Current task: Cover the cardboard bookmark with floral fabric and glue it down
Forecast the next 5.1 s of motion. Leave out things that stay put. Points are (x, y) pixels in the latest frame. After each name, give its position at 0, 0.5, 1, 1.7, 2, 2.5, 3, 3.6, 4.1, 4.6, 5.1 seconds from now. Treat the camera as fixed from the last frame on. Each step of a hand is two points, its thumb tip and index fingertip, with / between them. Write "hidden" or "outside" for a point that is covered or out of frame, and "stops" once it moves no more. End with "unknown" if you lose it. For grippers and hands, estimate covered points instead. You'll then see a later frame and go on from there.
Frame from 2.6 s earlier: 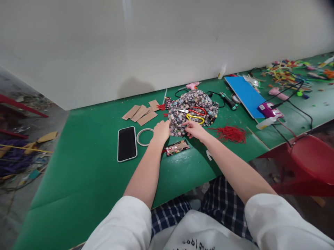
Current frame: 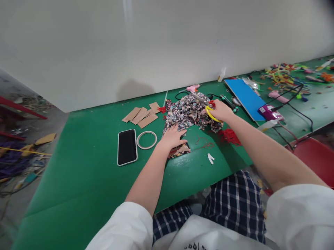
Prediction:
red and yellow scissors: (207, 106) (196, 121) (186, 152) (183, 141) (183, 141) (188, 146) (191, 144) (187, 127) (179, 131) (180, 132) (181, 133)
fabric-edged cardboard bookmark with red tassel: (180, 151) (180, 151) (180, 151) (174, 144) (174, 144) (178, 148) (179, 145) (175, 133) (173, 134) stops
left hand: (187, 141)/(186, 130) (173, 129)/(177, 127) (167, 128)/(170, 119) (169, 131)/(169, 124) (171, 133)/(169, 124) (173, 139)/(171, 129) (170, 128)/(171, 129) (166, 128)/(166, 121) (159, 129)/(160, 129) (159, 130)/(160, 131) (158, 131)/(159, 132)
right hand: (204, 111)/(212, 105) (188, 128)/(192, 125) (190, 151)/(187, 148) (188, 141)/(183, 139) (189, 142)/(185, 140) (195, 148)/(190, 145) (197, 145)/(193, 141) (187, 132)/(191, 127) (183, 135)/(183, 130) (182, 138)/(184, 131) (182, 140)/(184, 132)

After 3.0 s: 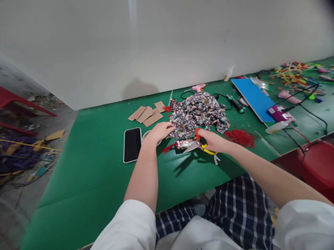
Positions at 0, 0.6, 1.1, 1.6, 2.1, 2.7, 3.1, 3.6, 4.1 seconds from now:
red and yellow scissors: (198, 144) (194, 126) (186, 130) (187, 132) (187, 133) (197, 128) (188, 131) stops
fabric-edged cardboard bookmark with red tassel: (185, 144) (181, 133) (178, 133) stops
left hand: (176, 127)/(177, 128) (172, 127)/(172, 121) (164, 128)/(165, 128) (164, 129)/(165, 130) (164, 130)/(164, 131) (164, 131)/(165, 130) (164, 131)/(165, 130) (164, 132)/(165, 132) (166, 132)/(167, 133)
right hand: (203, 145)/(199, 141) (193, 132)/(197, 127) (188, 134)/(188, 130) (187, 137)/(189, 131) (187, 139)/(189, 132) (194, 132)/(194, 126) (188, 138)/(189, 131) (188, 138)/(188, 132) (188, 139)/(187, 133)

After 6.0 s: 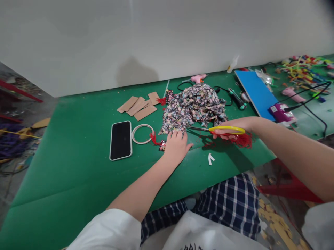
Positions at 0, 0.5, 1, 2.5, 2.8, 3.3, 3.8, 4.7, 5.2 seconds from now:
red and yellow scissors: (210, 130) (210, 130) (207, 129) (206, 129) (206, 128) (206, 128) (205, 127) (200, 127) (200, 128)
right hand: (214, 134)/(218, 138) (213, 132)/(217, 139) (209, 130)/(212, 138) (207, 130)/(214, 138) (209, 131)/(215, 135) (209, 132)/(213, 137) (205, 131)/(211, 138) (201, 128)/(206, 137) unknown

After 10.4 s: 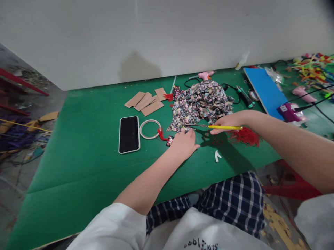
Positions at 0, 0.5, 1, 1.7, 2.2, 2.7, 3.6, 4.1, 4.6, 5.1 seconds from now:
red and yellow scissors: (210, 127) (209, 128) (209, 127) (208, 126) (204, 125) (202, 124) (202, 126) stops
left hand: (199, 146)/(194, 132) (198, 145)/(194, 132) (198, 143)/(194, 130) (197, 144)/(193, 130) (197, 145)/(192, 132) (197, 145)/(192, 132) (198, 146)/(193, 133) (198, 147)/(193, 133) (197, 146)/(192, 137) (193, 145)/(181, 128)

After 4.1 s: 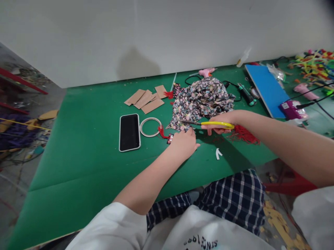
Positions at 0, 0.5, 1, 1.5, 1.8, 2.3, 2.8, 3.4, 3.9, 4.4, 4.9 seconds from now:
red and yellow scissors: (202, 124) (203, 124) (202, 124) (203, 124) (203, 124) (202, 124) (202, 129) stops
small translucent glue bottle: hidden hidden hidden hidden hidden hidden (298, 123) (295, 124) (271, 116) (255, 115) (172, 111)
left hand: (199, 144)/(194, 130) (198, 144)/(192, 135) (194, 143)/(182, 125) unknown
right hand: (201, 129)/(210, 137) (201, 129)/(210, 138) (200, 128)/(210, 138) (201, 129)/(212, 135) (201, 130)/(212, 135) (200, 131)/(214, 133) (204, 132)/(210, 130) (291, 120)/(307, 120) (263, 121)/(268, 114) (248, 102)/(257, 107) (193, 115)/(191, 107)

